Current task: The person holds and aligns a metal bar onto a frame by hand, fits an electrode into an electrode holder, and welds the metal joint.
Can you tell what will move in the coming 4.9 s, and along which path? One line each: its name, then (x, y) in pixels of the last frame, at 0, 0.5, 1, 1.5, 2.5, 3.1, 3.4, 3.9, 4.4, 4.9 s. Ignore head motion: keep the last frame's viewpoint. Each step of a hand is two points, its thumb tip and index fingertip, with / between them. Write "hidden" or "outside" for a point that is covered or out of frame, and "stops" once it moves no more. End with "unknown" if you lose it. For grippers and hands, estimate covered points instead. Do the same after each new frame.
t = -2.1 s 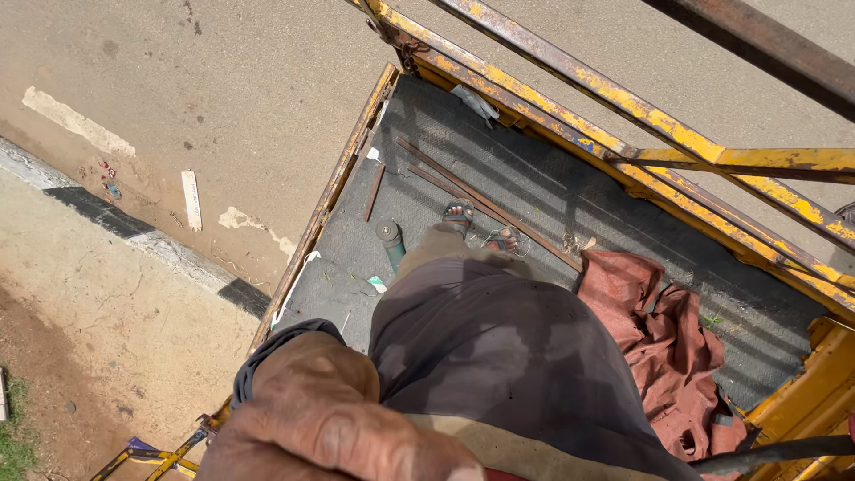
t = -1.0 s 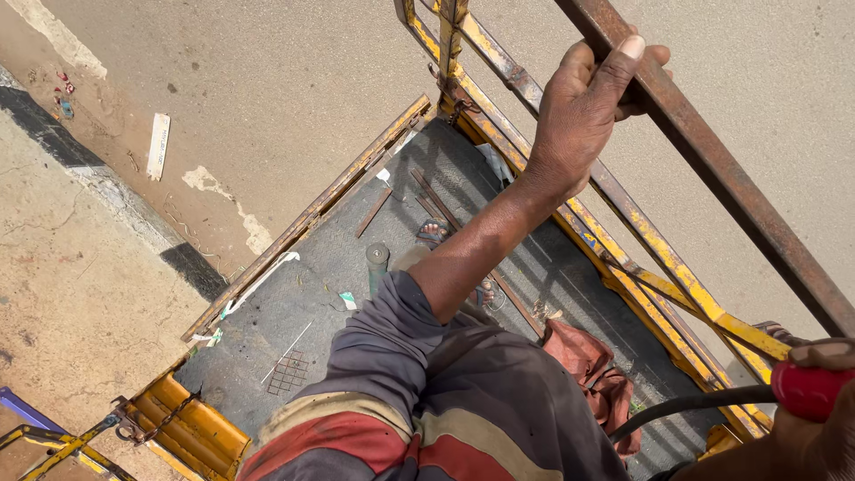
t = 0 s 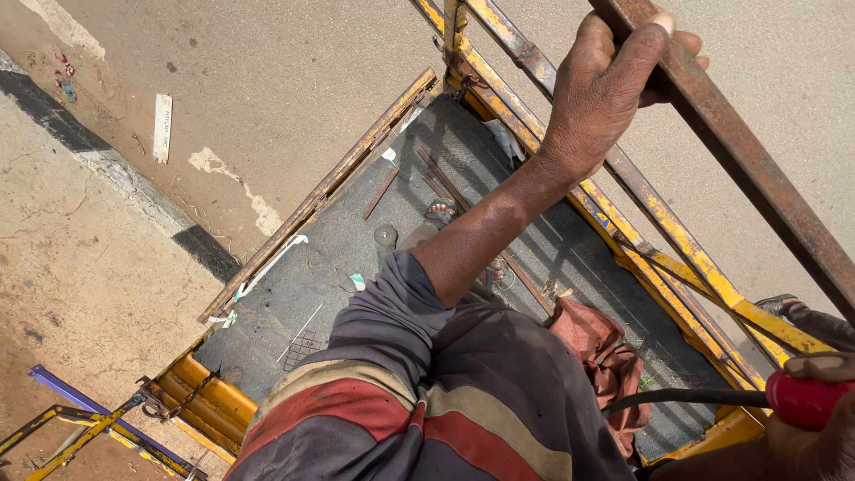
rusty square metal bar: (741, 160) (755, 157) (767, 170) (768, 166) (807, 147) (784, 109) (724, 126) (600, 90) (576, 94) (650, 119)
red electrode holder with welding rod: (808, 398) (813, 412) (808, 431) (816, 429) (761, 331) (763, 223) (771, 248) (752, 317) (700, 297) (741, 272)
left hand: (658, 42)/(658, 24) (666, 52)/(674, 30) (667, 61)/(677, 37) (679, 62)/(684, 39) (723, 56)/(758, 18) (715, 74)/(751, 22) (683, 124)/(712, 78) (671, 61)/(672, 28) (656, 42)/(669, 53) (650, 75)/(670, 98)
right hand: (835, 409)/(807, 396) (840, 421)/(809, 406) (779, 419)/(791, 396) (746, 433)/(738, 384) (785, 315)/(762, 316) (803, 206)/(782, 190) (821, 263)/(794, 242) (817, 268)/(774, 252) (821, 233)/(781, 222) (843, 241)/(812, 236)

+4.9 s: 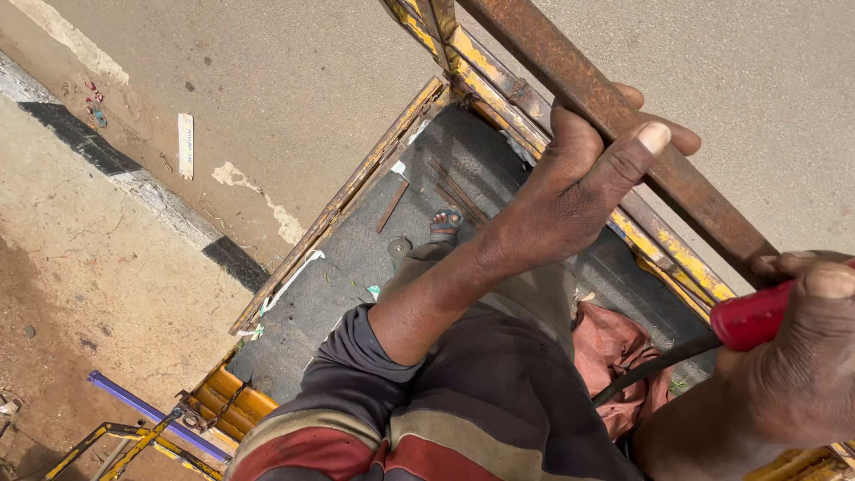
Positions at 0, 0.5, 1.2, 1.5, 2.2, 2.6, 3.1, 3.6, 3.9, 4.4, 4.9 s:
rusty square metal bar: (655, 163) (710, 159) (694, 150) (697, 162) (732, 182) (789, 232) (760, 249) (721, 236) (716, 220) (694, 201) (700, 192)
red electrode holder with welding rod: (759, 315) outside outside outside outside outside outside (704, 362) (696, 339) (691, 301) (723, 302)
left hand: (647, 141)/(674, 152) (647, 115)/(665, 97) (406, 93)/(467, 58) (514, 33)/(593, 33) outside outside outside/(593, 21) outside/(616, 8) outside outside/(608, 13) outside/(617, 16)
right hand: outside/(840, 279) (834, 217)/(844, 223) (801, 311)/(799, 317) (817, 325)/(816, 320) outside/(832, 312) outside outside (552, 383)/(705, 395) (540, 364)/(696, 377) (573, 347)/(715, 357) (602, 343)/(743, 351)

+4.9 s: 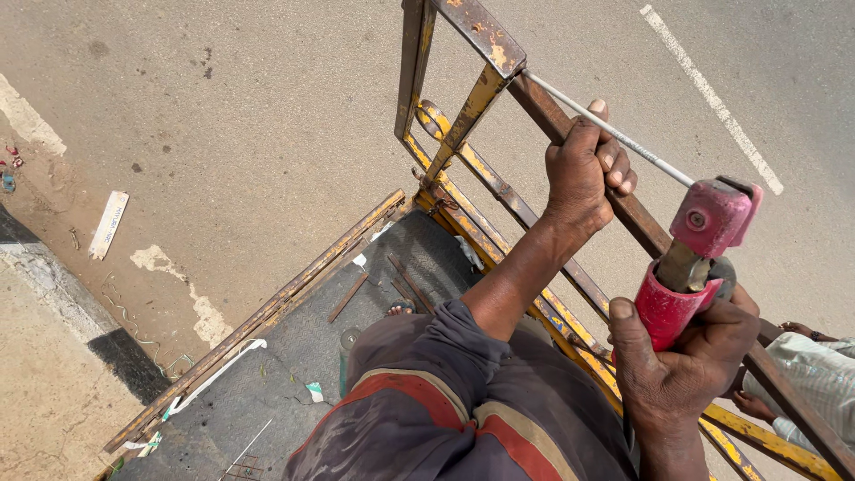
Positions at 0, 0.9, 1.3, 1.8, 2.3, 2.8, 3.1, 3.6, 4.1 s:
rusty square metal bar: (648, 231) (652, 236) (658, 247) (654, 242) (636, 226) (684, 231) (687, 285) (784, 391) (755, 344)
red electrode holder with welding rod: (685, 267) (683, 264) (719, 268) (695, 317) (653, 274) (704, 320) (713, 305) (765, 307) (729, 286)
left hand: (595, 106)/(600, 137) (596, 102)/(598, 136) (597, 109)/(601, 138) (588, 122)/(589, 153) (581, 139)/(591, 161) (636, 205)/(626, 177) (701, 251)/(698, 216) (694, 260)/(704, 234) (701, 275)/(717, 229)
right hand: (621, 307)/(697, 299) (613, 298)/(682, 298) (665, 280)/(702, 276) (634, 323)/(701, 319) (590, 302)/(659, 297) (659, 306)/(690, 302) (666, 308)/(709, 298) (692, 344)/(754, 330) (666, 309)/(730, 322)

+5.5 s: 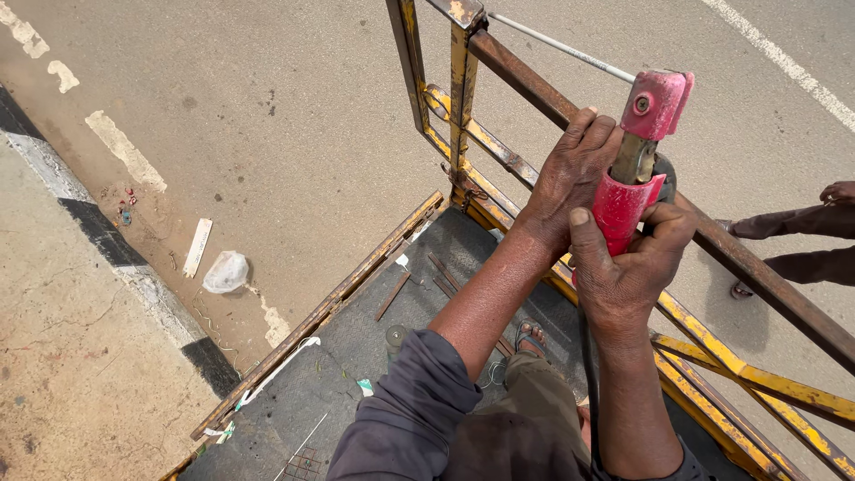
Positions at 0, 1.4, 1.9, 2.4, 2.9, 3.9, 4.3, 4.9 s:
red electrode holder with welding rod: (633, 167) (620, 168) (618, 171) (619, 174) (613, 169) (609, 167) (605, 164) (601, 161)
left hand: (641, 186)/(631, 157) (639, 196)/(641, 159) (642, 191)/(639, 155) (641, 190)/(642, 157) (636, 180)/(640, 151) (635, 175)/(635, 164) (636, 152)/(642, 154) (605, 129)/(620, 124)
right hand: (576, 216)/(638, 218) (569, 214)/(632, 215) (568, 214)/(633, 216) (566, 217)/(632, 215) (563, 216)/(629, 215) (558, 214)/(629, 214) stops

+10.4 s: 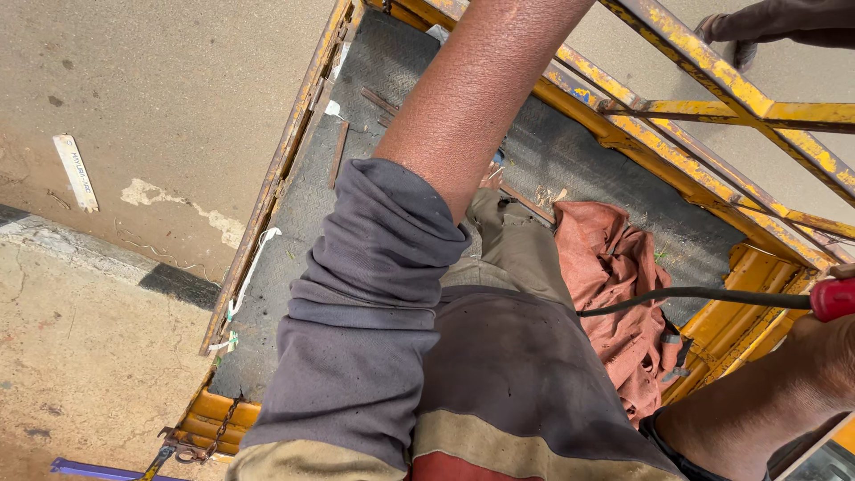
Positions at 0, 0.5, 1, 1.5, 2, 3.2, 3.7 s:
red electrode holder with welding rod: (834, 298) outside outside outside outside outside outside
right hand: outside/(838, 300) outside outside outside outside outside outside

